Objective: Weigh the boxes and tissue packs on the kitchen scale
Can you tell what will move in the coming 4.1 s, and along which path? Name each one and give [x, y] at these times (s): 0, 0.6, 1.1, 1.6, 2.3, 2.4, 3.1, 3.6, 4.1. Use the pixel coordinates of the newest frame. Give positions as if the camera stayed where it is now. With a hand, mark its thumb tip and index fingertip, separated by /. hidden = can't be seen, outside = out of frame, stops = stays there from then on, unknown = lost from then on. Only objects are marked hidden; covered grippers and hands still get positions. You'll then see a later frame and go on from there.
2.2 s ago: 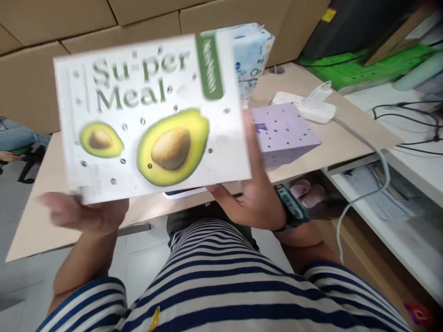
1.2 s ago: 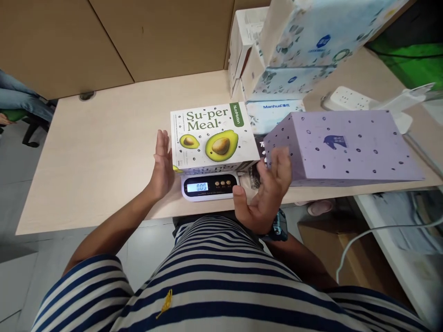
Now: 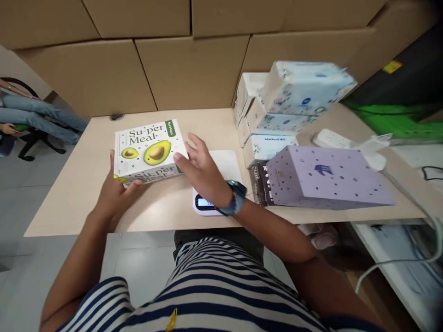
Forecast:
white Super Meal avocado box: [149, 152] [157, 123] [158, 119] [165, 119] stops
purple dotted box: [324, 177] [324, 177] [324, 177] [324, 177] [324, 177] [338, 171] [220, 158] [223, 157] [224, 156]
left hand: [148, 180]/[143, 156] [148, 155]/[125, 131] [147, 156]/[133, 138] [141, 146]/[124, 127] [202, 189]/[195, 154] [258, 223]/[244, 165] [196, 190]/[195, 165] [174, 160]/[181, 148] [179, 161]/[187, 154]
right hand: [178, 156]/[188, 130] [156, 138]/[156, 126] [151, 131]/[152, 122] [130, 115]/[134, 89] [329, 213]/[351, 175] [302, 213]/[326, 165] [237, 177]/[238, 153] [244, 181]/[241, 156] [255, 185]/[255, 147]

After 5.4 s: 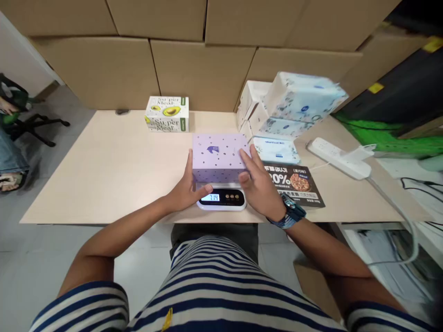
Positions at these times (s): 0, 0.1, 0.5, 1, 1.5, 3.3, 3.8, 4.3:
purple dotted box: [219, 157] [210, 149] [159, 88] [161, 103] [162, 100] [165, 96] stops
dark chocolate oat crisp box: [291, 184] [291, 184] [291, 184] [291, 184] [291, 184] [288, 186] [231, 163] [231, 163]
left hand: [205, 186]/[193, 146] [205, 189]/[185, 140] [160, 105]/[146, 90] [153, 114]/[149, 103] [154, 112]/[149, 104] [270, 254]/[244, 174] [182, 161]/[181, 150] [176, 150]/[182, 143]
right hand: [245, 171]/[243, 146] [226, 170]/[225, 137] [166, 94]/[165, 76] [166, 103]/[170, 94] [164, 101]/[169, 91] [316, 238]/[317, 192] [259, 182]/[255, 155] [276, 179]/[286, 151]

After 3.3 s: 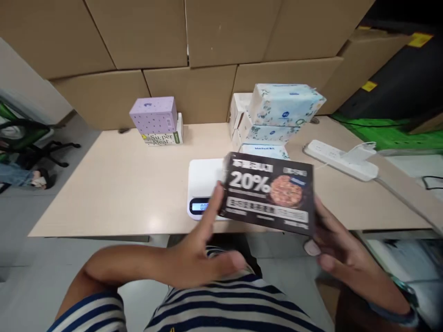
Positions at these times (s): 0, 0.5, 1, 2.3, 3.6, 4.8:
purple dotted box: [154, 114] [154, 114] [154, 114] [157, 115] [151, 120] [144, 95]
dark chocolate oat crisp box: [268, 193] [215, 172] [215, 172] [215, 172] [217, 177] [164, 119]
left hand: [244, 263]/[221, 182] [167, 173]/[173, 162] [167, 161]/[176, 155] [172, 134]/[163, 108] [169, 138]/[159, 117] [159, 120]/[155, 84]
right hand: [309, 248]/[307, 197] [247, 189]/[244, 162] [264, 186]/[269, 157] [228, 205]/[236, 169] [226, 207]/[236, 174] [216, 157]/[233, 120]

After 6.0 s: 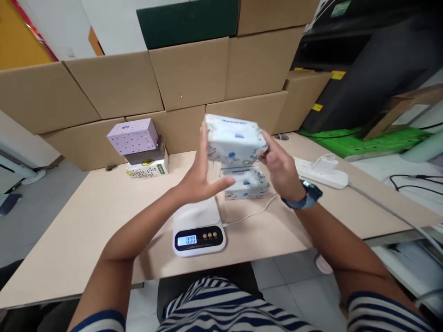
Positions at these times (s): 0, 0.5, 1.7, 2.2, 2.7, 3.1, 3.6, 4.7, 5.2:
Manhua floral tissue pack: [234, 140] [194, 199] [197, 198] [197, 198] [197, 198] [197, 198] [197, 198] [147, 184] [146, 180]
left hand: [234, 188]/[209, 127] [159, 223]/[160, 194] [156, 214]/[163, 187] [156, 210]/[169, 198] [167, 215]/[166, 213] [171, 224]/[166, 215] [172, 230]/[166, 218] [139, 185]/[133, 180] [131, 181]/[124, 177]

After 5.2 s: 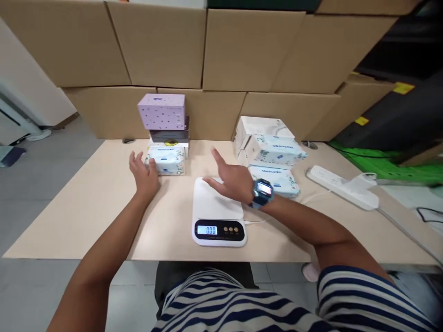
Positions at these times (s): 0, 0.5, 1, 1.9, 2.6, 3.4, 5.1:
Manhua floral tissue pack: [276, 181] [278, 180] [277, 179] [229, 183] [227, 186] [227, 186] [159, 148]
right hand: [204, 177]/[211, 149] [313, 181]/[296, 180] [313, 199]/[288, 189] [255, 216]/[254, 180] [261, 216]/[260, 187] [266, 207]/[274, 177] [164, 154]/[166, 140]

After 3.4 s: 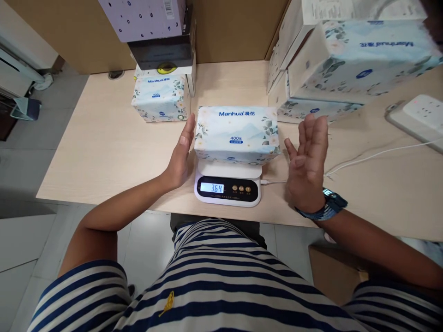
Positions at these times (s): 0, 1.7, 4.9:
Manhua floral tissue pack: [237, 135] [136, 77] [145, 75]
Manhua floral tissue pack: [363, 61] [363, 61] [242, 134]
left hand: [184, 133]/[197, 111] [135, 105]/[124, 92] [189, 139]/[213, 131]
right hand: [290, 164]/[321, 117] [136, 83]/[144, 58] [291, 149]/[274, 128]

